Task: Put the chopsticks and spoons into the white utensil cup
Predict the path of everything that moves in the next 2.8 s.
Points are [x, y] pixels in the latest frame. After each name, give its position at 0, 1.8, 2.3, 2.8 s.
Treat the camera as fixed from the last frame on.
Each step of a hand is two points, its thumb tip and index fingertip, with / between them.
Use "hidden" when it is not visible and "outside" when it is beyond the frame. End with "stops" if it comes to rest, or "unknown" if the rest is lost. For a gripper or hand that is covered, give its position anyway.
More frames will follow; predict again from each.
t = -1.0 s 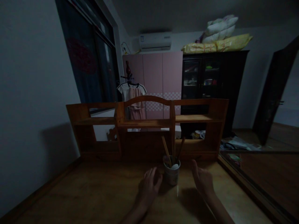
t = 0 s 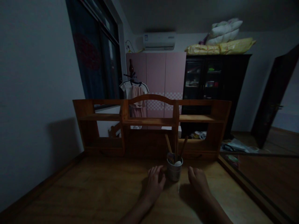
white perforated utensil cup: [174, 169] [166, 175] [165, 177] [164, 178]
bunch of chopsticks and spoons: [175, 154] [163, 156] [151, 163] [143, 168]
right hand: [190, 167]/[190, 178] [170, 186]/[173, 161] [168, 192]/[167, 166] [166, 193]/[165, 168]

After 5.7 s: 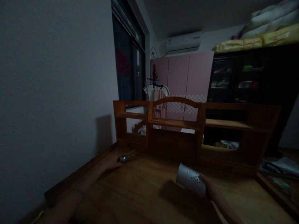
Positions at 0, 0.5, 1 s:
white perforated utensil cup: [192, 180] [191, 181] [190, 173]
right hand: [200, 176]/[195, 178] [199, 176]/[195, 178] [196, 179]/[190, 173]

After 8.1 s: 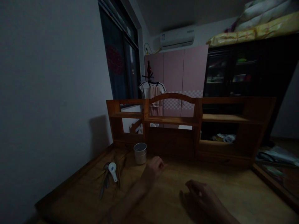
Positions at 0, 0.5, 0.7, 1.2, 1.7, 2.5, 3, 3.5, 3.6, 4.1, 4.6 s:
left hand: [165, 165]/[163, 168] [174, 185]/[175, 185] [178, 195]/[174, 193] [177, 201]/[170, 198] [178, 207]/[168, 198] [179, 215]/[169, 199] [179, 216]/[170, 204] [181, 216]/[170, 204] stops
right hand: [190, 188]/[190, 194] [186, 185]/[193, 200] [183, 191]/[190, 205] [183, 198]/[191, 209] [185, 204]/[191, 209] [184, 213]/[192, 210] [185, 214]/[192, 209] [182, 208]/[194, 208] [183, 209]/[194, 209] [184, 212]/[194, 208] [186, 208]/[195, 208]

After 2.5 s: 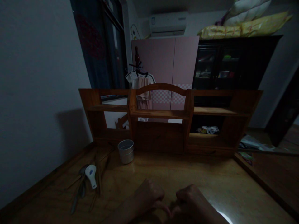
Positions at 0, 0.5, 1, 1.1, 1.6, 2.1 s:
left hand: [169, 219]/[158, 201] [169, 219]/[159, 206] [171, 219]/[159, 207] stops
right hand: [173, 213]/[182, 208] [175, 214]/[182, 207] [172, 210]/[184, 207] [173, 209]/[185, 207] [174, 213]/[185, 207] [176, 207]/[185, 206]

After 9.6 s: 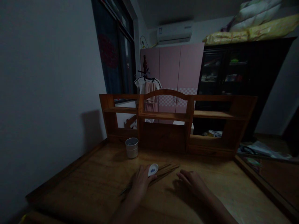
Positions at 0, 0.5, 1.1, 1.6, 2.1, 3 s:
single wooden chopstick: [163, 189] [162, 194] [161, 209] [164, 189] [165, 186] [155, 187]
right hand: [179, 174]/[182, 182] [179, 174]/[182, 183] [178, 214]/[174, 205] [176, 189]/[178, 189] [173, 185]/[175, 185] [183, 165]/[182, 165]

